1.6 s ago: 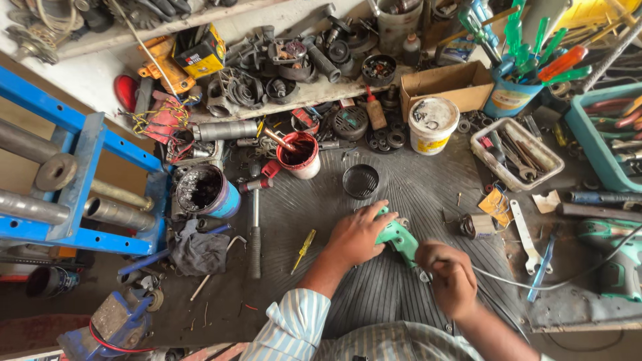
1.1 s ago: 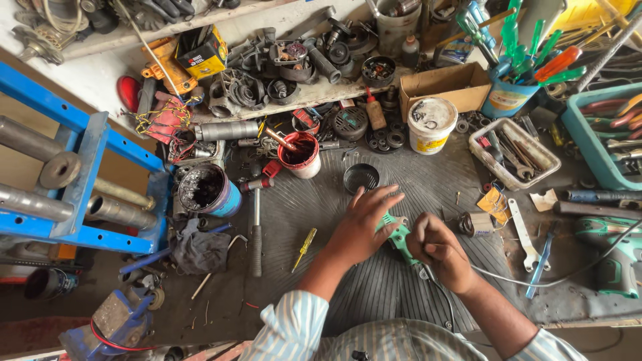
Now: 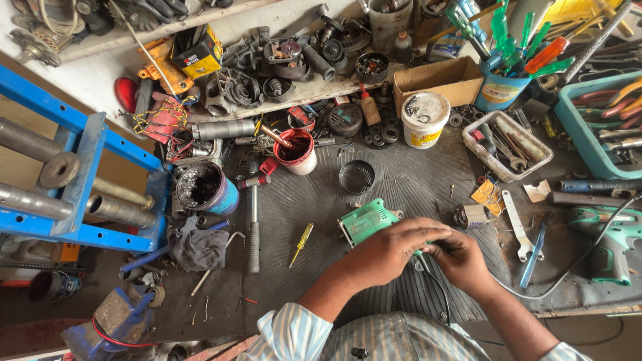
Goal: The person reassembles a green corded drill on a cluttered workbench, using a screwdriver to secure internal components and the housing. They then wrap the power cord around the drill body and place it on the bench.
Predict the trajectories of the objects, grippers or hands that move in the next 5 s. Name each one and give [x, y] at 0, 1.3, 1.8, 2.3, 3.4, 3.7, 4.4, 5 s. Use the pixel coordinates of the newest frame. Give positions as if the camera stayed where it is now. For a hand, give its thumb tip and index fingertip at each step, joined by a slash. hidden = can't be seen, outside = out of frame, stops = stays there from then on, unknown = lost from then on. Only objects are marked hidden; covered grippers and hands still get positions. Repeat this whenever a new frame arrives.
green-handled screwdriver: [418, 252] [414, 246] [414, 230] [410, 245] [347, 207] [350, 183] [399, 212] [399, 207]
green corded drill: [377, 222] [377, 222] [380, 220] [382, 223] [384, 222] [384, 222] [392, 227] [393, 226]
left hand: [419, 249]/[447, 232] [432, 269]/[428, 232] [420, 252]/[420, 227] [415, 255]/[414, 246] [366, 210]/[366, 208] [369, 192]/[368, 189] [401, 222]/[395, 214] [397, 217]/[398, 213]
right hand: [419, 244]/[418, 235] [405, 257]/[405, 242] [410, 257]/[411, 244] [414, 260]/[413, 248] [403, 205]/[399, 198] [391, 209]/[392, 195] [404, 197]/[395, 208] [404, 194]/[396, 201]

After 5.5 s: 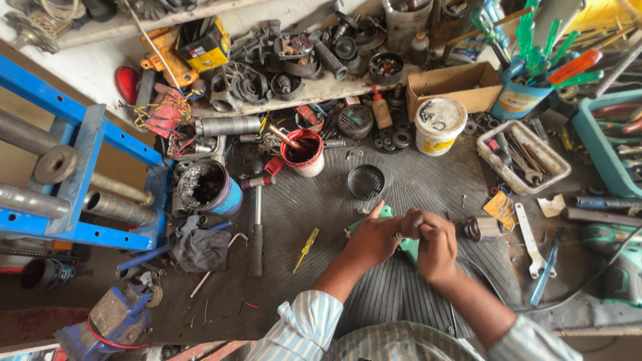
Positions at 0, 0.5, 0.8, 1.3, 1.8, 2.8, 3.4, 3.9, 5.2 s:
green-handled screwdriver: [412, 232] [414, 216] [425, 216] [417, 216] [414, 213] [413, 214] [389, 209] [341, 180] [327, 167]
green corded drill: [400, 238] [404, 231] [405, 240] [405, 240] [405, 240] [405, 240] [397, 240] [384, 230] [389, 234]
left hand: [404, 234]/[410, 223] [394, 225]/[402, 202] [396, 211]/[407, 196] [431, 227]/[415, 206] [421, 223]/[430, 204] [410, 222]/[413, 212] [406, 218]/[397, 210] [347, 192]/[342, 191] [335, 164]/[339, 164]
right hand: [421, 223]/[411, 231] [425, 207]/[417, 215] [455, 195]/[406, 202] [420, 218]/[420, 203] [403, 225]/[406, 209] [403, 227]/[401, 219] [401, 236]/[405, 226] [401, 228]/[406, 223] [343, 145]/[346, 143]

